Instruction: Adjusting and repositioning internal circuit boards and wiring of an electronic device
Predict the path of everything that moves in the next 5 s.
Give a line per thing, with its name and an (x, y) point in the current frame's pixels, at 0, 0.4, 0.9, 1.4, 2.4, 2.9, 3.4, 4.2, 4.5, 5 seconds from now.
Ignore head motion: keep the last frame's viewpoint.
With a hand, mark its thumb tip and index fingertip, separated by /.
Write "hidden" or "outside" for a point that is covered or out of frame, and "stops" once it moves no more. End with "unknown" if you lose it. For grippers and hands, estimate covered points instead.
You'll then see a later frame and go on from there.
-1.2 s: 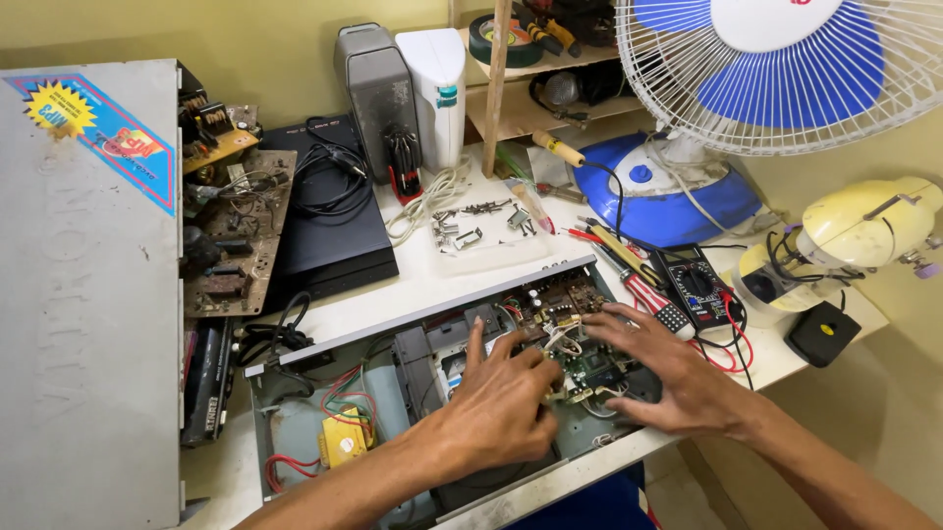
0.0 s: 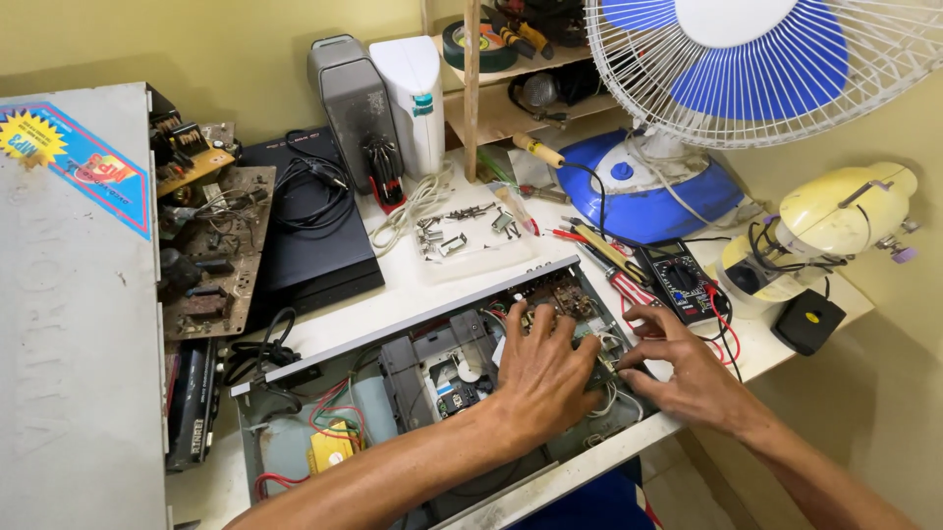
left hand: (601, 397)/(586, 345) (600, 394)/(585, 346) (600, 391)/(575, 349) (596, 387)/(576, 349) (595, 391)/(573, 349) (603, 404)/(568, 337) (593, 397)/(560, 338) (593, 395)/(560, 340) stops
right hand: (623, 378)/(616, 371) (622, 386)/(619, 361) (610, 369)/(597, 351) (611, 382)/(594, 346) (621, 375)/(592, 338) (603, 342)/(585, 325) (595, 328)/(585, 324) (587, 328)/(599, 341) (603, 329)/(590, 333) (600, 332)/(591, 327)

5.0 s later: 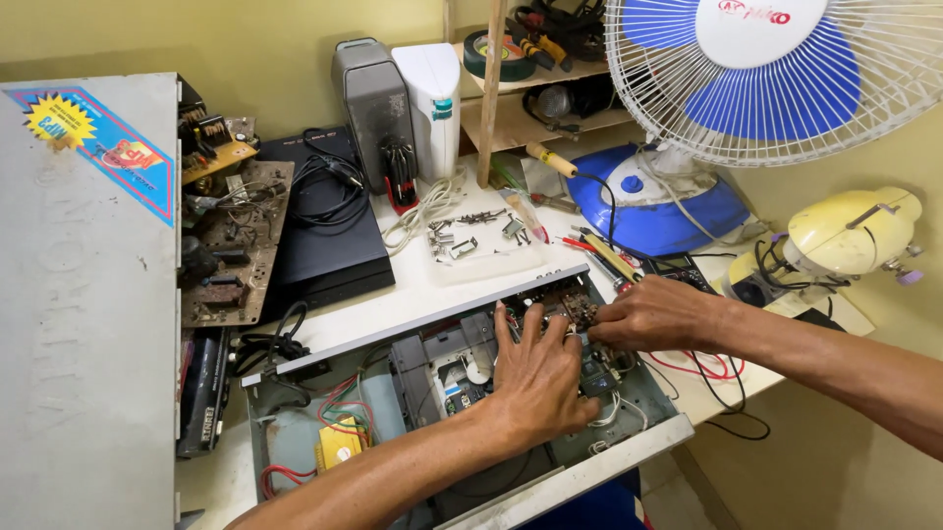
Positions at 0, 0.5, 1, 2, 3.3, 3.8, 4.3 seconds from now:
right hand: (606, 339)/(597, 334) (604, 333)/(606, 335) (601, 337)/(602, 335) (612, 333)/(605, 339) (606, 342)/(605, 336) (598, 325)/(607, 329) (516, 69)/(541, 44)

